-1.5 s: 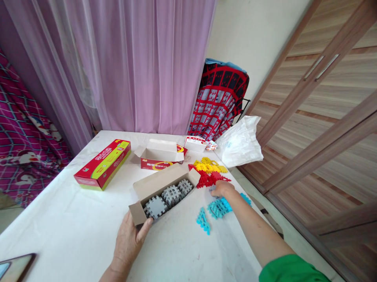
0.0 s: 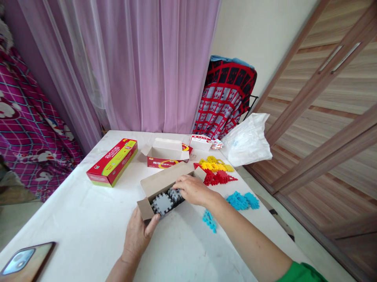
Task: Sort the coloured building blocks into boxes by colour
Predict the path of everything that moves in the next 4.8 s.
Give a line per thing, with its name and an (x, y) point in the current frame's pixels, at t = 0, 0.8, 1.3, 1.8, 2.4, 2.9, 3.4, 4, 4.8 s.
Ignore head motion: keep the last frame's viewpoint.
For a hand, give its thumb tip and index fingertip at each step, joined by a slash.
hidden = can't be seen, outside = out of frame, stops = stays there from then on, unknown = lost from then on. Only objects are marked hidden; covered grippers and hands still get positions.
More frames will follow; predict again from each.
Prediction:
blue cardboard box: (170, 193) (172, 195) (175, 194) (177, 195) (166, 199) (167, 208) (168, 211) (171, 218) (169, 220)
grey building block: (190, 182) (190, 182) (190, 182) (190, 182) (182, 187) (182, 200) (183, 202) hidden hidden
left hand: (154, 213)/(151, 205) (145, 215)/(145, 201) (144, 202)/(145, 195) (153, 196)/(150, 196) (139, 203)/(138, 199) (140, 207)/(136, 196) (141, 207)/(135, 198) (140, 230)/(141, 205) (144, 234)/(145, 215)
right hand: (181, 191)/(171, 191) (213, 164)/(207, 161) (202, 174)/(196, 171) unknown

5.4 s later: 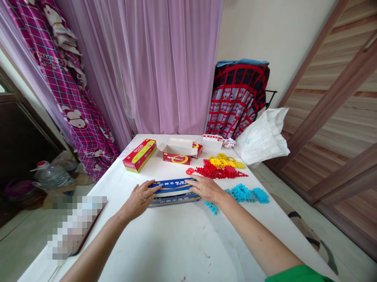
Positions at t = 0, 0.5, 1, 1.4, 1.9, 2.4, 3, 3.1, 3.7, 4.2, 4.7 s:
blue cardboard box: (174, 193) (173, 192) (175, 191) (172, 188) (148, 171) (152, 161) (153, 160) (153, 160) (153, 160) (157, 155) (158, 155)
long red box with white interior: (177, 152) (177, 152) (177, 152) (177, 152) (178, 152) (190, 140) (175, 197) (178, 197) (178, 188) (178, 185) (179, 184)
left hand: (154, 194)/(161, 187) (154, 201)/(162, 189) (160, 200)/(166, 189) (161, 194)/(165, 179) (141, 181)/(140, 171) (150, 169)/(146, 163) (151, 191)/(153, 184) (162, 208)/(165, 197) (164, 181)/(160, 173) (148, 163)/(145, 159) (173, 208)/(182, 202)
right hand: (190, 189)/(185, 182) (192, 196)/(185, 183) (192, 196)/(185, 185) (190, 193)/(187, 179) (187, 159)/(183, 155) (190, 152)/(190, 154) (199, 192)/(196, 195) (199, 188)/(195, 190) (192, 202)/(191, 190) (187, 209)/(189, 194) (200, 212)/(199, 197)

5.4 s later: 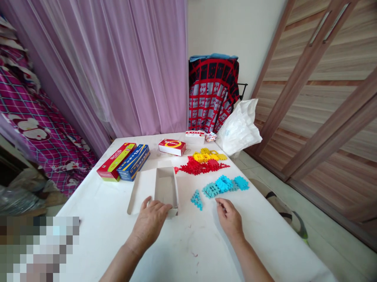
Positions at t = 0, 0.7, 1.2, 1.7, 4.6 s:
long red box with white interior: (163, 190) (155, 191) (156, 180) (155, 171) (155, 162)
red and white box with brown interior: (195, 137) (195, 137) (195, 137) (195, 137) (198, 128)
left hand: (164, 212)/(171, 209) (135, 202)/(132, 190) (145, 195)/(141, 187) (147, 184)/(144, 181) (148, 180)/(137, 170)
right hand: (220, 206)/(215, 202) (218, 207)/(212, 205) (217, 207)/(212, 205) (217, 207)/(212, 205) (206, 136)/(204, 135)

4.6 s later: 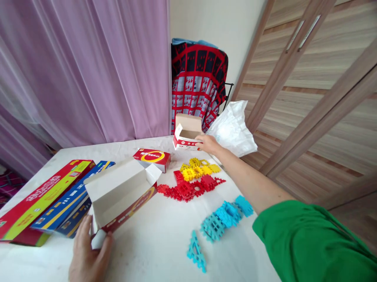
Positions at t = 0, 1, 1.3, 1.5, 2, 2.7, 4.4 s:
red and white box with brown interior: (188, 135) outside outside outside outside outside outside
teal triangular blocks: (196, 251) (196, 251) (196, 251) (196, 251) (189, 247) (156, 274) outside
left hand: (110, 231)/(89, 214) outside outside outside outside outside outside
right hand: (196, 144)/(193, 143) outside outside (199, 280)/(182, 265) (197, 263)/(188, 243) outside/(153, 277) (155, 277)/(158, 268)

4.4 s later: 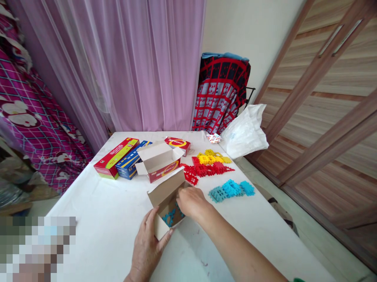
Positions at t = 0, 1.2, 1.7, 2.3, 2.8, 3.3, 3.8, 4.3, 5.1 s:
red and white box with brown interior: (171, 201) (167, 193) (168, 193) (165, 191) stops
teal triangular blocks: (170, 218) (168, 204) (168, 204) (168, 204) hidden hidden hidden hidden hidden
stack of teal square blocks: (218, 193) (216, 193) (214, 195) (171, 192) (165, 204) (169, 201) (172, 201) stops
left hand: (166, 227)/(156, 207) (159, 215)/(153, 196) (159, 215)/(153, 196) (161, 216)/(151, 195) stops
right hand: (180, 200)/(181, 199) (223, 200)/(213, 191) (220, 203)/(213, 191) (176, 203)/(173, 191) (170, 214)/(164, 199) (175, 208)/(166, 194) (185, 199)/(175, 189) (184, 198)/(174, 187) (185, 200)/(175, 186)

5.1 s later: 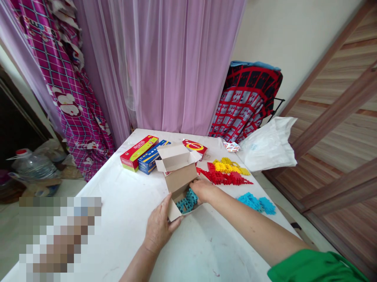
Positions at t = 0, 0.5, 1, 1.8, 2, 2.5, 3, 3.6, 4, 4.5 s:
teal square block: (267, 205) (267, 205) (267, 205) (267, 205) (267, 205) (267, 205) (264, 202) (257, 202) (262, 203) (210, 191)
right hand: (199, 205)/(190, 189) (200, 204)/(192, 189) (198, 201)/(189, 201) (249, 177)/(243, 176) (262, 210)/(247, 189) (277, 202)/(261, 185) (269, 211)/(260, 193) (264, 215)/(250, 197) (269, 214)/(258, 199) (216, 200)/(207, 187)

